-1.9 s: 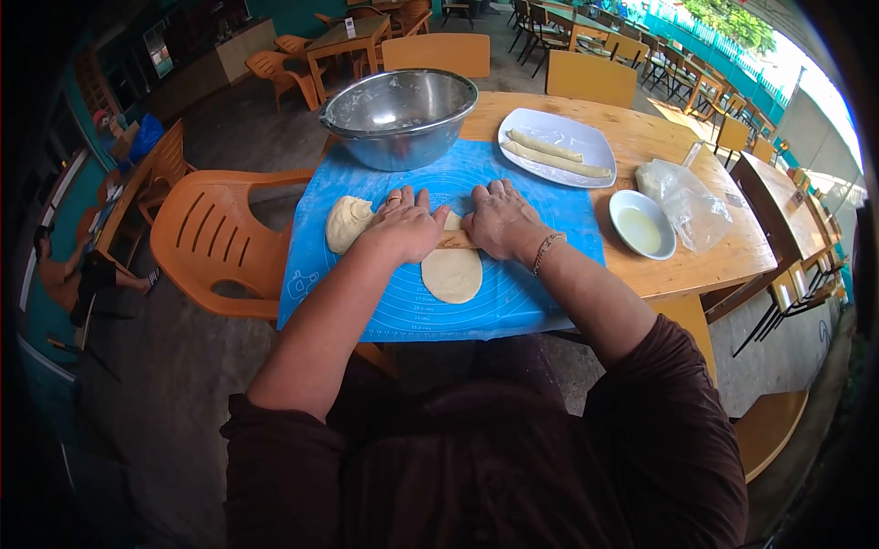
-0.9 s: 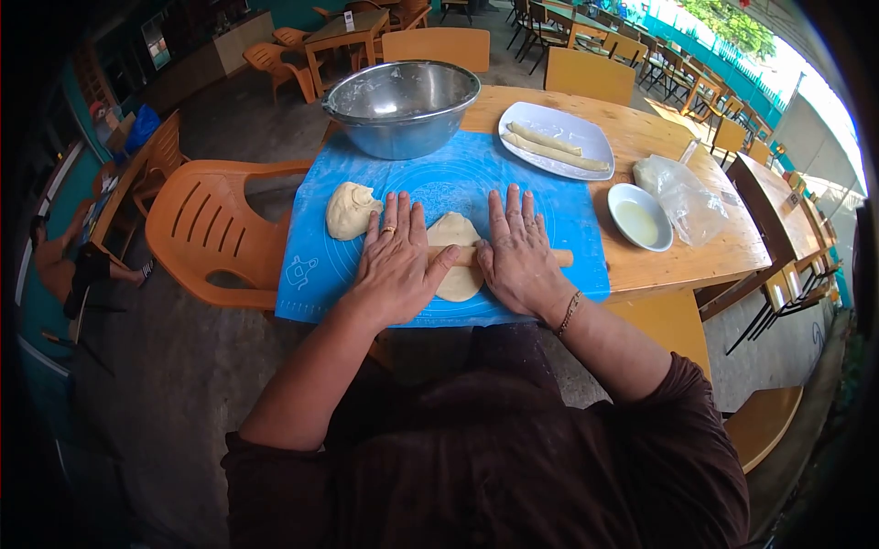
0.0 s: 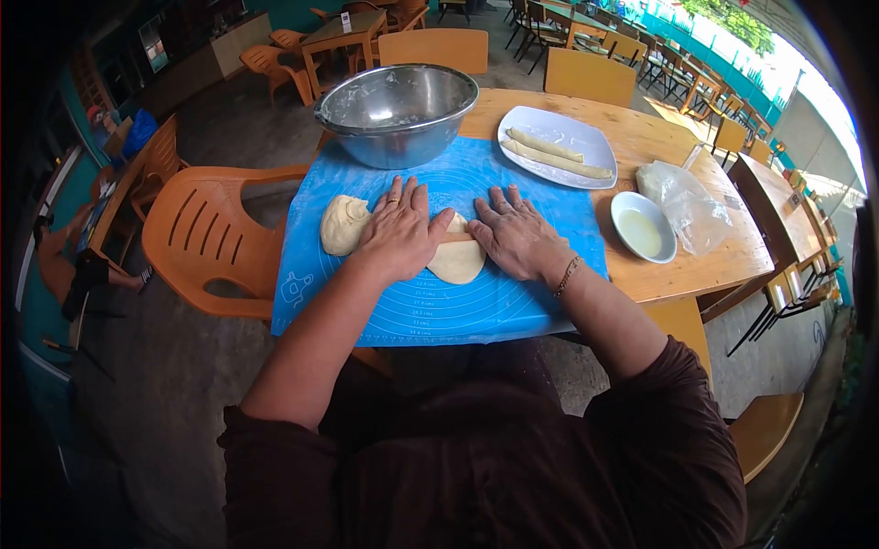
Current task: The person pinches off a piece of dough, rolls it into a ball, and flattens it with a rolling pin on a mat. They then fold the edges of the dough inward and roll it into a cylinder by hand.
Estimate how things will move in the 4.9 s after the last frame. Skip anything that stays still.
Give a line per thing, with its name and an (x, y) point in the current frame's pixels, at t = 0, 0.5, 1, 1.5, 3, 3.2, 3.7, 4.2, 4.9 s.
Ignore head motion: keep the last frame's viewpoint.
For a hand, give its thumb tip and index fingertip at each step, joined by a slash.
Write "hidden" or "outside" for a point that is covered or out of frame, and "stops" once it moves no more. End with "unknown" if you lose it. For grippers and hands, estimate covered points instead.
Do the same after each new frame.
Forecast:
wooden rolling pin: (459, 236) (461, 237) (464, 248) (461, 242) (469, 275) (474, 281) (491, 303) (572, 186) (481, 282)
flattened piece of dough: (455, 250) (454, 242) (457, 248) (458, 238) (460, 257) (462, 256) (462, 257) (477, 206) (468, 298)
left hand: (447, 211)/(414, 184) (443, 206)/(416, 187) (454, 241)/(417, 201) (451, 264)/(442, 231) (449, 283)/(448, 264) (460, 258)/(442, 228) (470, 239)/(451, 227) (462, 209)/(472, 187) (462, 255)/(452, 218)
right hand: (471, 224)/(485, 195) (479, 209)/(474, 196) (474, 224)/(484, 194) (469, 208)/(486, 182) (492, 271)/(501, 218) (495, 293)/(499, 238) (544, 312)/(535, 283) (605, 246)/(617, 218) (497, 294)/(492, 272)

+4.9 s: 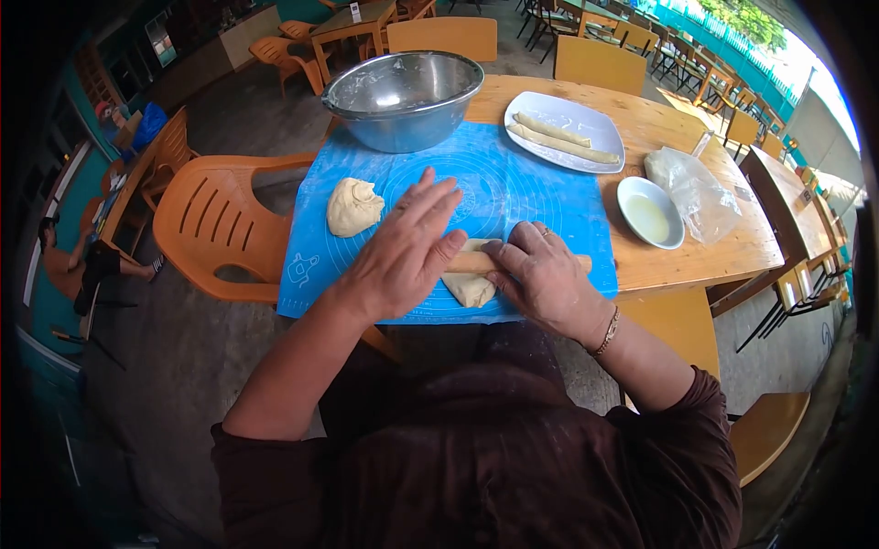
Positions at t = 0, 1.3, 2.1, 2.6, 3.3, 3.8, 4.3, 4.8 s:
wooden rolling pin: (483, 262) (467, 241) (460, 216) (461, 199) (492, 206) (535, 184) (538, 185) (544, 188)
flattened piece of dough: (470, 277) (469, 266) (464, 250) (468, 240) (468, 240) (470, 264) (485, 207) (449, 212)
left hand: (462, 232)/(454, 197) (453, 219)/(440, 188) (434, 182)/(421, 167) (450, 178)/(446, 171) (443, 240)/(429, 197) (473, 248)/(460, 222) (501, 201)/(499, 183) (434, 204)/(416, 187)
right hand: (499, 275)/(495, 252) (481, 222)/(496, 170) (470, 180)/(491, 156) (466, 163)/(487, 167) (533, 199)/(542, 219) (571, 218)/(586, 214) (568, 211)/(570, 183) (731, 227)/(727, 222)

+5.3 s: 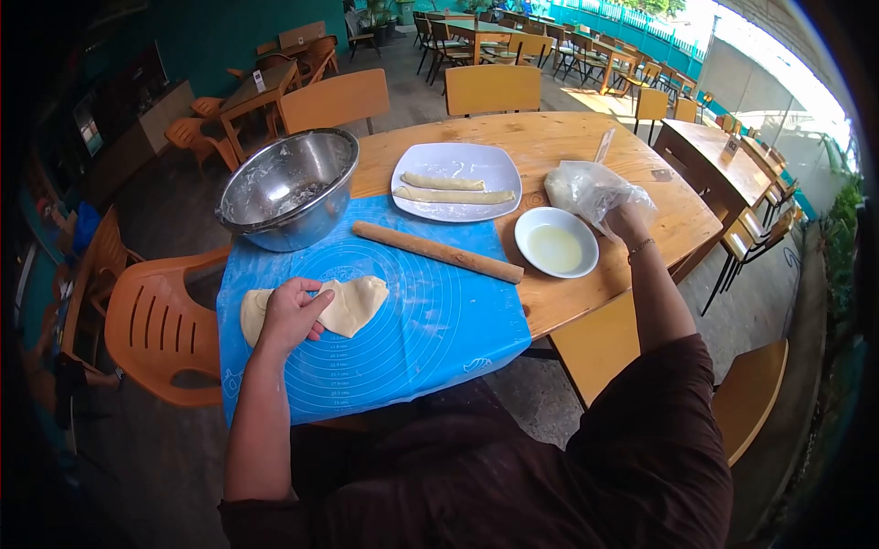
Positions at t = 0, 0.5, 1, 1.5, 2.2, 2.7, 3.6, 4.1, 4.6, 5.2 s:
wooden rolling pin: (438, 251) (438, 251) (438, 251) (438, 251) (438, 251) (438, 251) (438, 251) (423, 243) (417, 222) (367, 303)
flattened piece of dough: (350, 305) (351, 305) (352, 305) (353, 304) (343, 303) (237, 313) (330, 241) (347, 317) (360, 292) (346, 325)
left hand: (332, 292)/(320, 288) (329, 293)/(319, 289) (331, 296)/(320, 289) (333, 295)/(318, 288) (335, 296)/(323, 296) (240, 275)/(238, 270) (335, 205)/(332, 201) (331, 316)/(312, 285) (361, 266)/(350, 252) (326, 279)/(320, 253)
right hand: (598, 194)/(595, 193) (568, 187)/(566, 192) (601, 163)/(592, 165) (650, 187)/(658, 194) (351, 232)/(342, 240) (333, 301)/(338, 269) (389, 355)/(368, 320) (432, 262)/(416, 239) (442, 244)/(428, 219) (374, 325)/(352, 302)

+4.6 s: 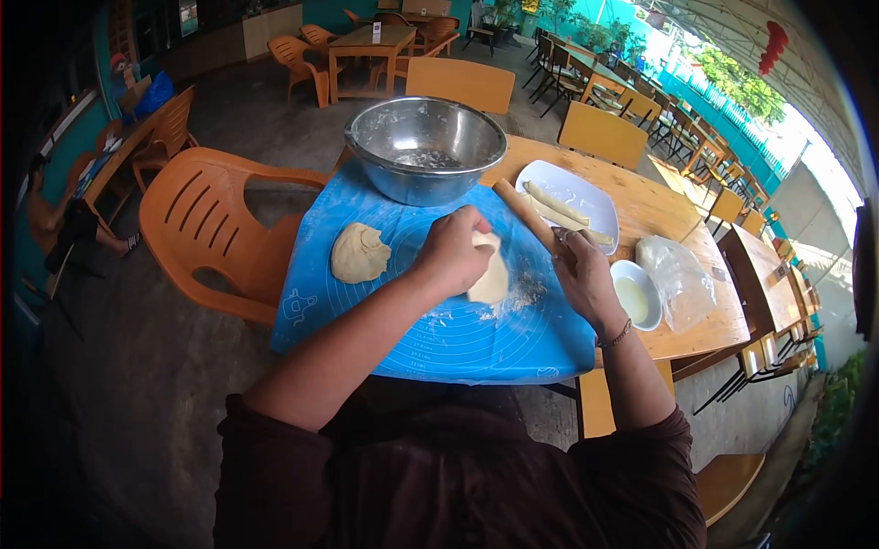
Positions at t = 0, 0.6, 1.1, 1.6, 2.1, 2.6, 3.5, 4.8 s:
wooden rolling pin: (543, 231) (477, 283) (482, 293) (478, 284) (469, 269) (467, 259) (473, 260) (474, 246)
flattened piece of dough: (486, 270) (452, 294) (463, 296) (456, 293) (453, 289) (450, 282) (458, 282) (479, 268)
left hand: (490, 248)/(480, 230) (462, 246)/(456, 219) (469, 268)/(459, 244) (470, 245)/(452, 221) (453, 239)/(444, 220) (441, 223)/(440, 212) (464, 234)/(454, 197) (488, 274)/(475, 216)
right hand: (560, 259)/(556, 233) (479, 305)/(467, 276) (499, 286)/(521, 251) (498, 261)/(514, 225) (496, 240)/(513, 203) (489, 223)/(514, 188) (492, 220)/(522, 189) (500, 202)/(503, 191)

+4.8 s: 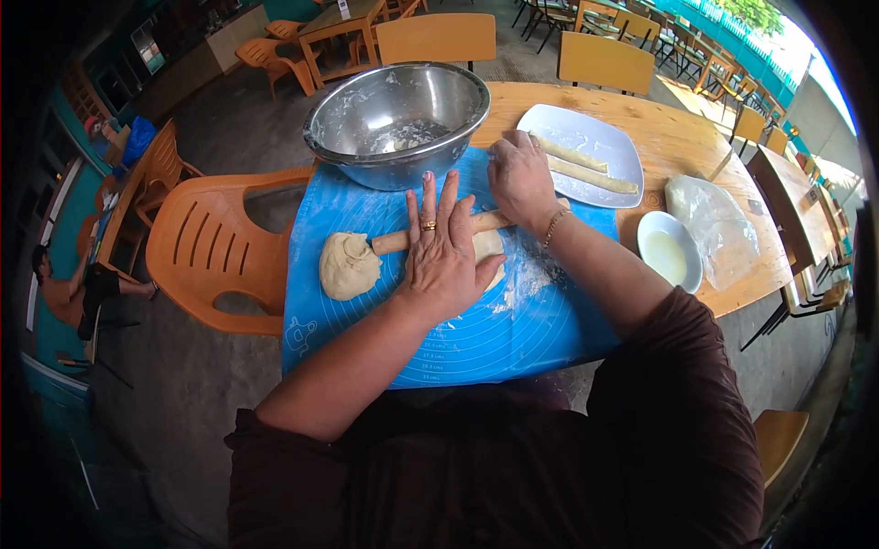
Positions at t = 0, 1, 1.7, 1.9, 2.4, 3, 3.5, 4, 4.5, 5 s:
wooden rolling pin: (475, 224) (454, 242) (478, 263) (481, 274) (479, 296) (471, 325) (474, 349) (478, 246) (481, 288) (480, 273)
flattened piece of dough: (483, 251) (461, 265) (468, 263) (475, 266) (467, 273) (460, 288) (460, 298) (460, 298) (462, 301) (472, 298)
left hand: (495, 256)/(466, 194) (424, 198)/(422, 180) (462, 238)/(434, 199) (466, 252)/(435, 209) (466, 288)/(436, 237) (463, 348)/(440, 291) (433, 366)/(449, 335) (450, 252)/(467, 225) (448, 323)/(454, 281) (461, 310)/(462, 289)
right hand: (497, 166)/(498, 153) (515, 250)/(512, 229) (492, 218)/(509, 180) (496, 241)/(515, 195) (504, 275)/(526, 218) (514, 335)/(538, 268) (547, 343)/(530, 319) (536, 258)/(528, 238) (542, 321)/(536, 283) (515, 277)/(509, 252)

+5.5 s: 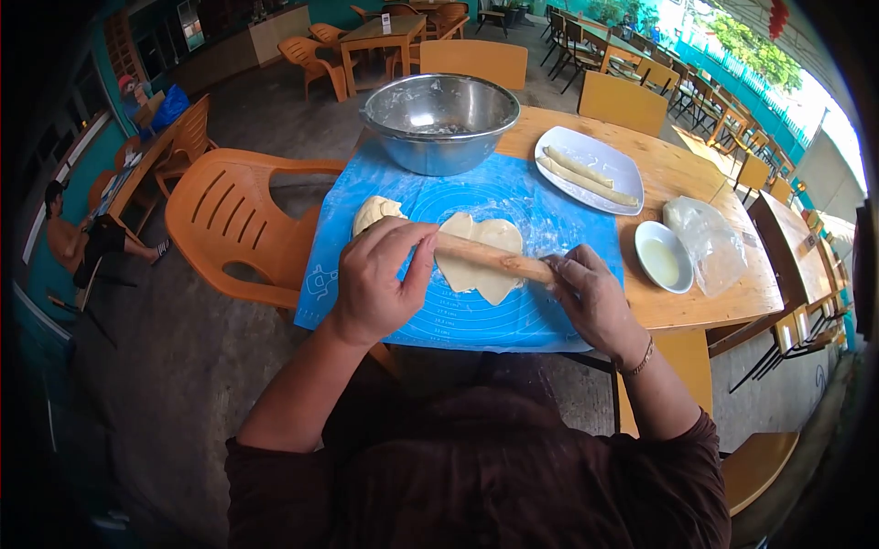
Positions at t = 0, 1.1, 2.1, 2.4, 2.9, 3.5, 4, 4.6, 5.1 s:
wooden rolling pin: (488, 257) (503, 250) (492, 243) (488, 254) (488, 243) (484, 226) (484, 229) (491, 265) (490, 261)
flattened piece of dough: (479, 258) (490, 257) (485, 250) (484, 247) (483, 249) (481, 250) (483, 249) (476, 239) (473, 243)
left hand: (429, 237)/(432, 229) (495, 219)/(465, 190) (484, 231)/(455, 187) (485, 273)/(456, 217) (475, 243)/(444, 212) (471, 208)/(436, 181) (475, 222)/(439, 187) (474, 322)/(462, 259) (468, 299)/(460, 248)
right hand: (554, 287)/(549, 262) (531, 230)/(540, 195) (516, 219)/(526, 183) (510, 247)/(528, 203) (507, 224)/(525, 188) (499, 197)/(515, 168) (496, 204)/(512, 171) (511, 297)/(533, 242) (503, 275)/(521, 232)

